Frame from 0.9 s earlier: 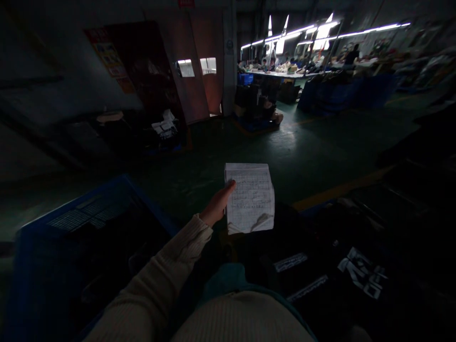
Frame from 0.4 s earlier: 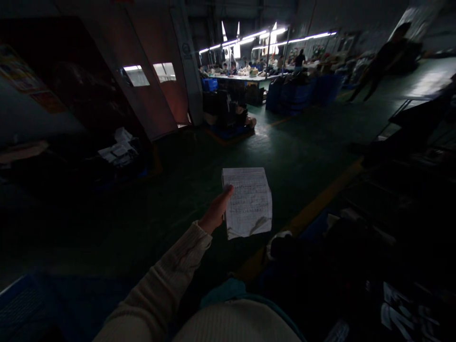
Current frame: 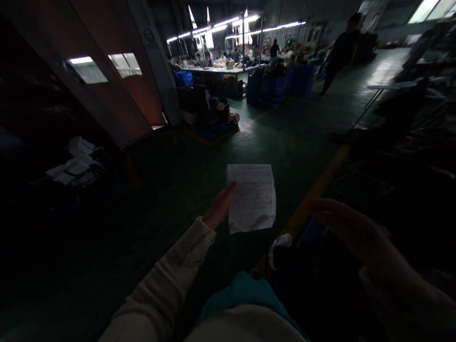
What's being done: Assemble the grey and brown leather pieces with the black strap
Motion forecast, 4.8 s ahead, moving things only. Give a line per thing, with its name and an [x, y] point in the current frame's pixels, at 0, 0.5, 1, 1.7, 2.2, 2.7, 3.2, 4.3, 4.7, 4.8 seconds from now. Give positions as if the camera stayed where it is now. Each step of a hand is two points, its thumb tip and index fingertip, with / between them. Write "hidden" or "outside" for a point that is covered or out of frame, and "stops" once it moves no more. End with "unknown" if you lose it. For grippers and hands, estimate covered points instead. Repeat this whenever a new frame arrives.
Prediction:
white handwritten paper form: [251, 198] [279, 147] [323, 133] [318, 123] hidden hidden hidden hidden hidden hidden
white handwritten paper slips: hidden hidden [292, 125] [305, 108] [343, 113] [376, 116] [394, 112] outside outside outside
left hand: [235, 183]/[243, 186] [270, 136]/[272, 141] [284, 111]/[288, 120] [300, 96]/[305, 105] [342, 105]/[344, 105] [375, 108]/[377, 110] [398, 105]/[403, 108] outside outside outside

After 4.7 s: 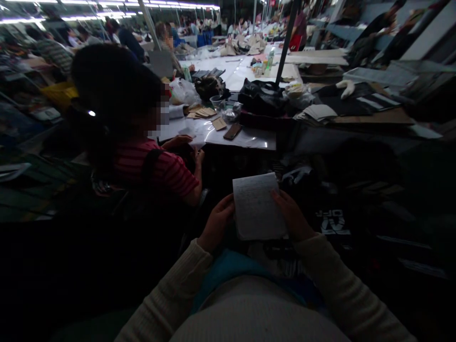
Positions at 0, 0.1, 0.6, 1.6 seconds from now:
white handwritten paper slips: [258, 206] [258, 199] [235, 159] [234, 145]
left hand: [235, 204]/[236, 195] [235, 195]/[237, 189] [220, 153]/[225, 152] [221, 144]/[220, 141]
right hand: [274, 192]/[266, 190] [273, 186]/[267, 185] [246, 148]/[246, 151] [238, 136]/[238, 139]

